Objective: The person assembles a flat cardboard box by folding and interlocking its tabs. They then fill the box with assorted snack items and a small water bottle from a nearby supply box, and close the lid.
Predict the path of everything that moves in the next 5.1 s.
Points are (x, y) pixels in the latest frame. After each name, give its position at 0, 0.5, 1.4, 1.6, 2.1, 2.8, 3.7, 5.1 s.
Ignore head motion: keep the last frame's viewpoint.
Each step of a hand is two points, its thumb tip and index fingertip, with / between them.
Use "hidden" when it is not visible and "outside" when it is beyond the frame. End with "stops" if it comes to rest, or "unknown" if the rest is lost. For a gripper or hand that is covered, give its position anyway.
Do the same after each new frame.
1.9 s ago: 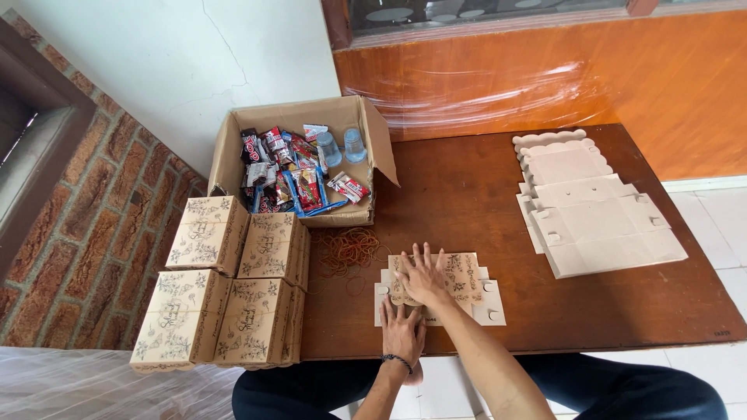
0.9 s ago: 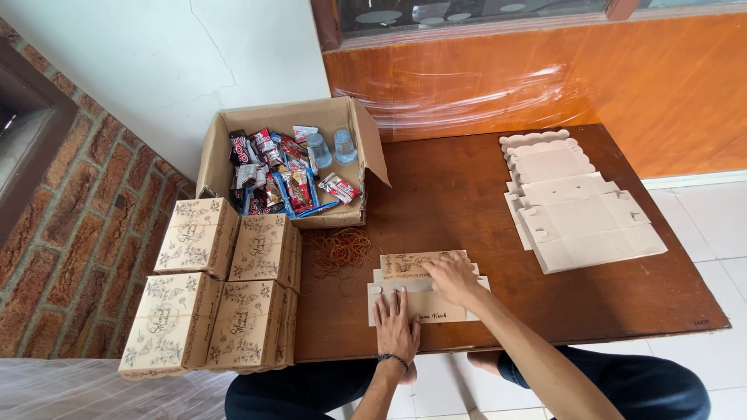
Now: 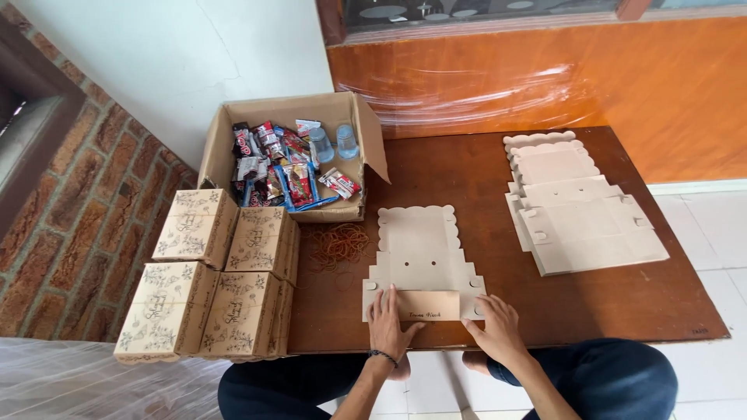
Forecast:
left hand: (425, 323)/(391, 285) (417, 334)/(409, 323) (465, 329)/(455, 307) (449, 315)/(460, 301) (452, 311)/(452, 301) (461, 312)/(456, 302) (459, 307)/(456, 307) (453, 303)/(451, 304)
right hand: (464, 319)/(473, 299) (437, 322)/(448, 300) (454, 294)/(460, 302) (480, 300)/(492, 297) (468, 300)/(467, 303) (468, 298)/(464, 305) (464, 303)/(463, 314) (459, 302)/(456, 312)

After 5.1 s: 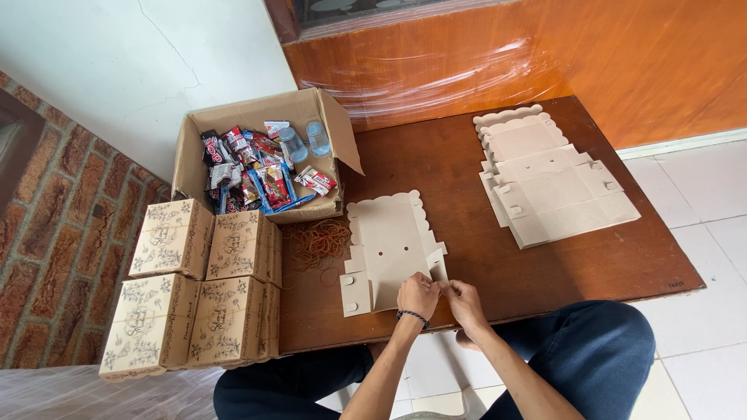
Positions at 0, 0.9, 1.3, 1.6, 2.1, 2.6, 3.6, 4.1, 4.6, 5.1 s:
left hand: (434, 285)/(432, 286) (431, 286)/(434, 288) (433, 285)/(435, 286) (431, 286)/(431, 283) (434, 294)/(435, 290) (421, 281)/(422, 272) (347, 318)/(335, 304) (356, 311)/(343, 303) (365, 310)/(354, 302) (375, 315)/(363, 302)
right hand: (439, 283)/(437, 293) (443, 278)/(440, 289) (440, 280)/(439, 289) (440, 282)/(437, 290) (437, 289)/(440, 299) (440, 294)/(442, 296) (374, 312)/(384, 315) (382, 313)/(383, 315) stops

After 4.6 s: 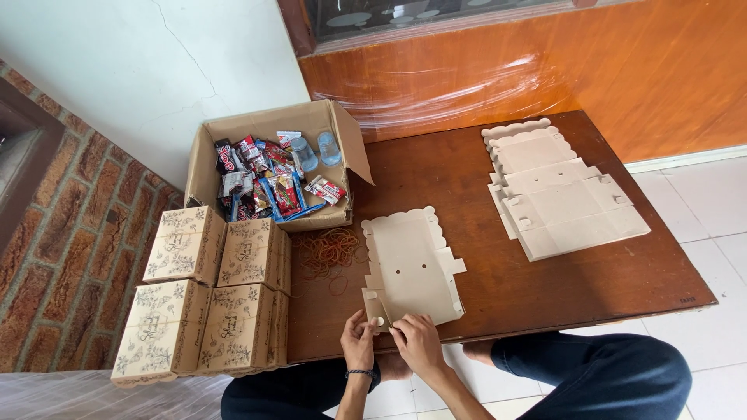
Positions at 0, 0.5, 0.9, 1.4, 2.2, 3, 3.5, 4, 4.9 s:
left hand: (375, 318)/(364, 310) (385, 323)/(373, 310) (388, 324)/(376, 310) (390, 321)/(379, 309) (389, 320)/(389, 317) (386, 315)/(385, 329) (392, 293)/(355, 288) (394, 290)/(366, 274) (400, 266)/(397, 276)
right hand: (392, 327)/(394, 329) (393, 325)/(393, 326) (395, 325)/(394, 322) (393, 328)/(392, 324) (394, 328)/(391, 321) (406, 335)/(400, 323) (449, 289)/(484, 268) (449, 288)/(470, 268) (448, 301)/(443, 275)

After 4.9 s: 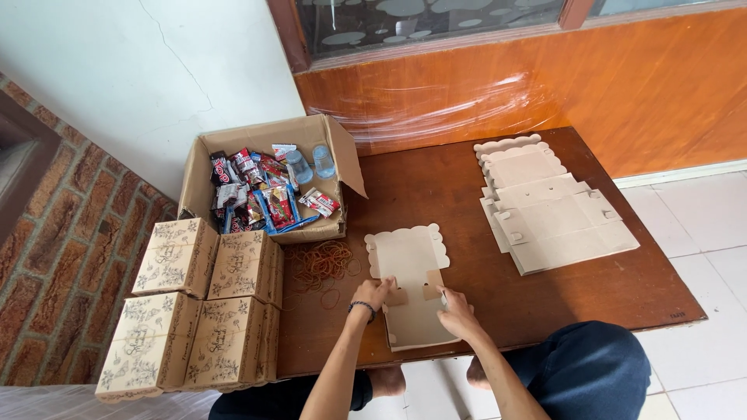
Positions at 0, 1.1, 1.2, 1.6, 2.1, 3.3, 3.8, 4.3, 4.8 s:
kraft cardboard snack box with scalloped lid: (413, 288) (420, 303) (421, 308) (412, 298) (419, 294) (415, 293) stops
left hand: (393, 279)/(390, 289) (389, 289)/(392, 280) (389, 290)/(392, 284) (389, 277)/(383, 282) (404, 282)/(401, 266) (446, 296)/(447, 301) (439, 295)/(443, 300) (443, 300)/(442, 307) (448, 302)/(445, 309)
right hand: (441, 314)/(436, 288) (433, 300)/(451, 281) (435, 300)/(447, 284) (434, 297)/(447, 288) (440, 307)/(448, 294) (443, 301)/(444, 301) (450, 300)/(448, 296) (453, 295)/(452, 307) (453, 292)/(449, 308)

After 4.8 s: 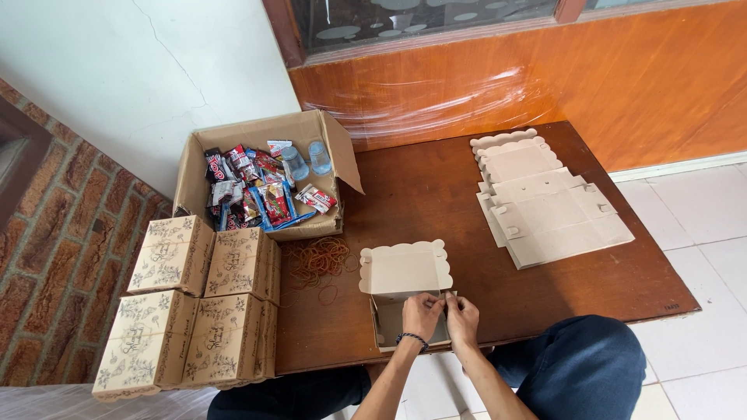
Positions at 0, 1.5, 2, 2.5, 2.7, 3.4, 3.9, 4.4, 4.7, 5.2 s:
left hand: (444, 300)/(441, 308) (428, 303)/(433, 303) (378, 308)/(360, 297) (376, 316)/(382, 321) (373, 313)/(381, 316) (378, 313)/(384, 320) (382, 313)/(386, 318) stops
right hand: (449, 291)/(445, 307) (441, 299)/(448, 310) (407, 285)/(414, 297) (381, 296)/(384, 306) (385, 307)/(388, 320) (392, 313)/(391, 319) stops

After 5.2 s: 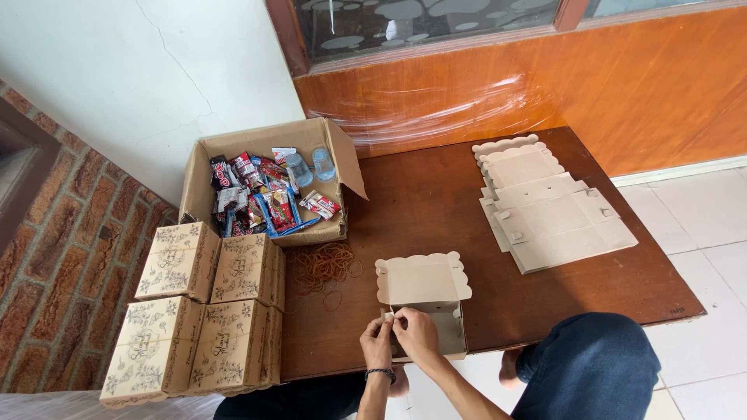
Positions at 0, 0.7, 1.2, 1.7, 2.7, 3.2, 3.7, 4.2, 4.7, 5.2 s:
left hand: (390, 317)/(393, 320) (391, 318)/(396, 327) (389, 314)/(392, 318) (391, 313)/(396, 317) (396, 309)/(394, 318) (391, 309)/(391, 320) (391, 301)/(365, 306) (382, 271)/(379, 259) (380, 267)/(386, 261) (376, 268)/(388, 270)
right hand: (396, 318)/(394, 322) (398, 314)/(397, 317) (396, 317)/(397, 322) (397, 316)/(397, 320) (403, 314)/(399, 318) (401, 311)/(398, 317) (447, 276)/(445, 263) (446, 272)/(470, 256) (455, 259)/(440, 254) (444, 273)/(436, 258)

